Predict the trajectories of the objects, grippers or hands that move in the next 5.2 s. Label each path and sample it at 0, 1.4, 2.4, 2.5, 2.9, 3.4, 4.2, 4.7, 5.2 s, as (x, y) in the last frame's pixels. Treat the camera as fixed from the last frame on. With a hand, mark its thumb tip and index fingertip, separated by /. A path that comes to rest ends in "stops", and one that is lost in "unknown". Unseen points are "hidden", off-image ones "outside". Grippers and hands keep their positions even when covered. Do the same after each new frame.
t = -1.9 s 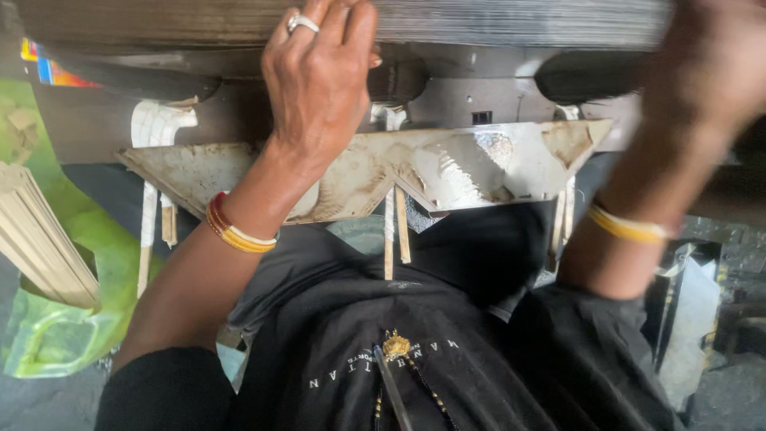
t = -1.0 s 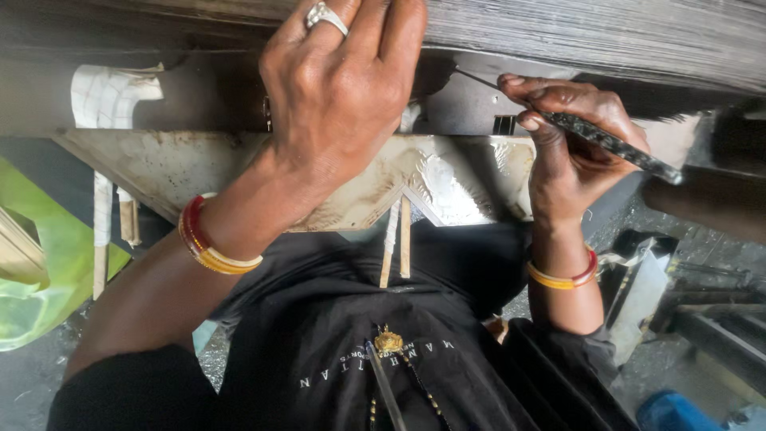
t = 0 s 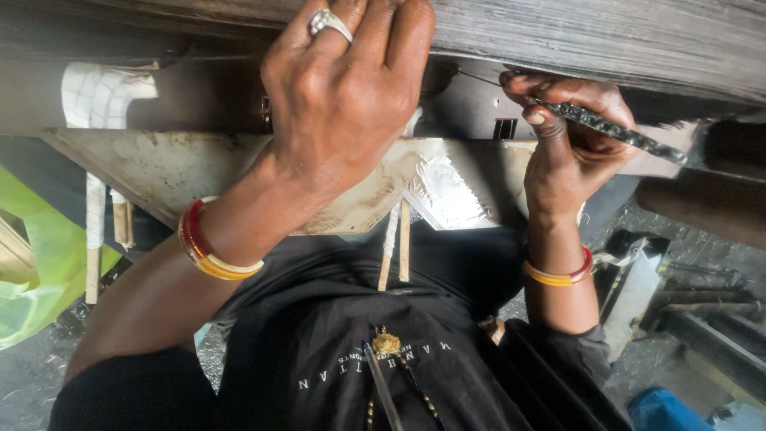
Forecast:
knife with black taped handle: (586, 119) (594, 110) (545, 157) (543, 158) outside hidden hidden hidden outside
left hand: (384, 3)/outside (387, 10)/outside (377, 36)/outside (386, 32)/outside (409, 39)/(407, 56) (309, 75)/(327, 64) (112, 70)/(129, 54) (104, 94)/(120, 68) (196, 94)/(198, 59)
right hand: (532, 103)/(551, 96) (543, 96)/(568, 89) (518, 110)/(505, 127) (527, 116)/(509, 138) (735, 149)/(750, 148) (692, 77)/(765, 57) (701, 98)/(697, 123) (674, 90)/(662, 112) (655, 121)/(662, 95)

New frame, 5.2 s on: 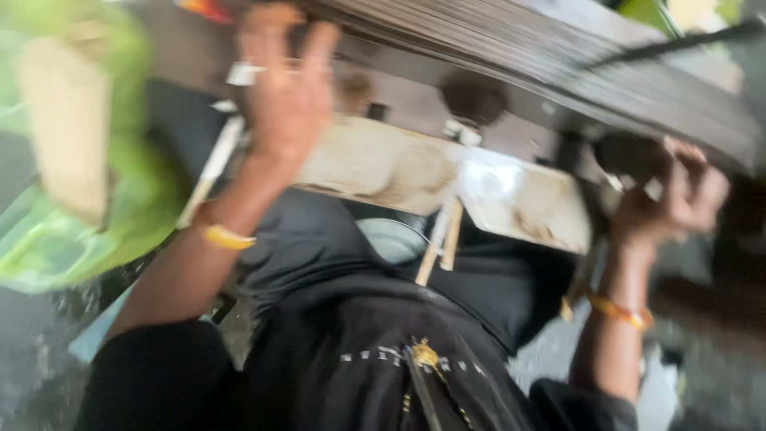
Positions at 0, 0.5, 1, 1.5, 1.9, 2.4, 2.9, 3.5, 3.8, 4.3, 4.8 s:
thin notched metal sheet: (449, 171) (449, 171) (449, 171) (445, 169) (441, 168) (449, 175) (403, 143) (418, 81) (463, 79) (460, 87) (456, 74)
left hand: (308, 57)/(325, 25) (332, 73)/(335, 25) (347, 90)/(357, 41) (423, 214)/(439, 136) (429, 207)/(438, 134) (442, 189)/(468, 162) (213, 70)/(220, 65) outside unknown
right hand: (661, 169)/(666, 146) (680, 164)/(667, 153) (644, 177)/(656, 144) (466, 219)/(501, 149) (456, 214)/(495, 146) (502, 222)/(546, 173) (514, 184)/(516, 193) (498, 127)/(499, 127) (517, 127)/(514, 128) (502, 135)/(517, 134) (505, 138)/(513, 131)

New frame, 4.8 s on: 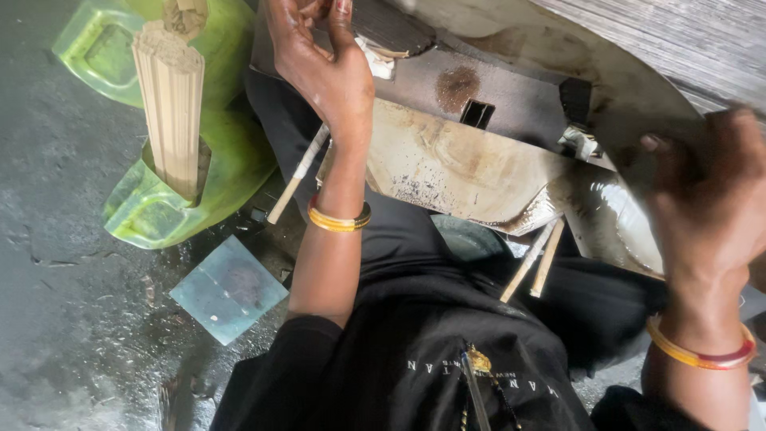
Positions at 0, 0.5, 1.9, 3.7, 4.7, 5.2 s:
thin notched metal sheet: (622, 84) (616, 98) (648, 74) hidden hidden hidden
left hand: outside (344, 2)/outside outside (607, 89)/(669, 37) (624, 92)/(647, 60) (604, 83)/(653, 27)
right hand: (669, 166)/(686, 159) (660, 162)/(691, 146) outside unknown

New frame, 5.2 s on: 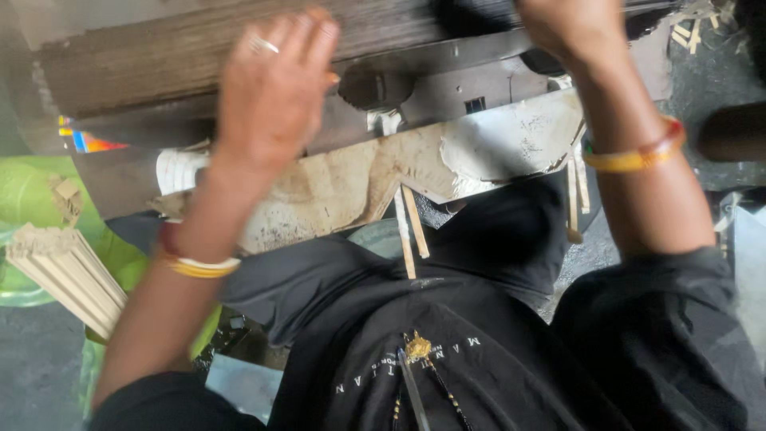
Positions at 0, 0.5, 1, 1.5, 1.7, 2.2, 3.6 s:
thin notched metal sheet: (393, 159) (393, 159) (393, 159) (393, 159) (389, 157) (386, 160) (406, 88)
left hand: (333, 74)/(321, 23) (273, 101)/(262, 12) (291, 94)/(321, 52) (334, 128)/(339, 71) (386, 204)/(359, 126) (389, 208)/(358, 134) (310, 173)/(282, 181)

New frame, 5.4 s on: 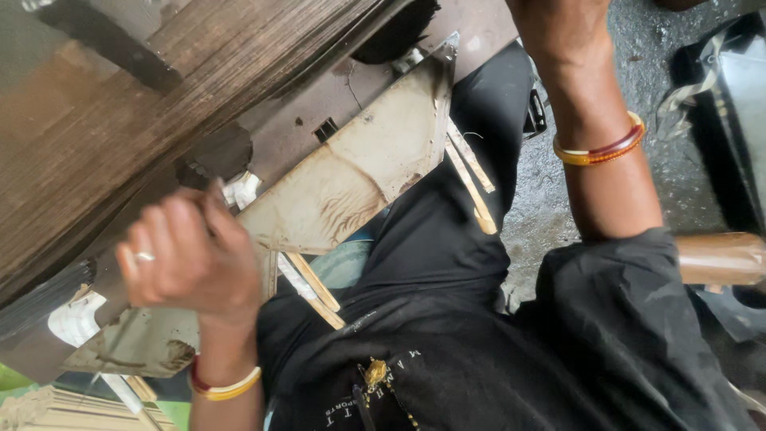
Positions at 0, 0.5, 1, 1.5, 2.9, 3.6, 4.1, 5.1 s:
thin notched metal sheet: (257, 120) (240, 143) (224, 121) (239, 117) (201, 129) hidden hidden hidden
left hand: (204, 185)/(194, 215) (211, 187)/(198, 212) (203, 193)/(177, 219) (222, 204)/(192, 217) (172, 184)/(142, 178) (125, 154)/(130, 173) (61, 289)/(21, 294) (82, 294)/(73, 290)

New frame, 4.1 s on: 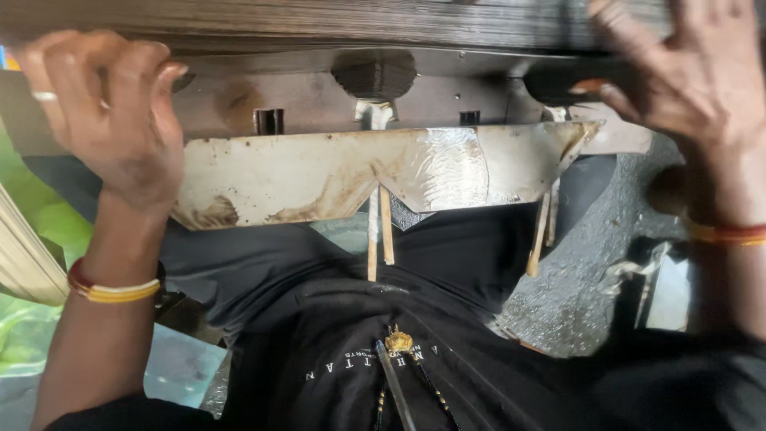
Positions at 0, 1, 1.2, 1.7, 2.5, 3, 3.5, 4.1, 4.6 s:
thin notched metal sheet: (371, 158) (371, 158) (371, 158) (364, 152) (366, 145) (344, 154) (347, 154) (369, 144) (367, 145)
left hand: (182, 84)/(166, 64) (133, 99)/(134, 90) (148, 76)/(134, 68) (355, 213)/(335, 120) (359, 206)/(338, 107) (349, 180)/(361, 168) (361, 186)/(359, 129) (360, 200)/(346, 105) (362, 201)/(337, 106)
right hand: (608, 85)/(600, 15) (517, 101)/(482, 75) (512, 74)/(472, 53) (397, 207)/(412, 118) (416, 198)/(421, 106) (420, 185)/(456, 157) (416, 187)/(447, 139) (399, 201)/(410, 106) (405, 191)/(409, 109)

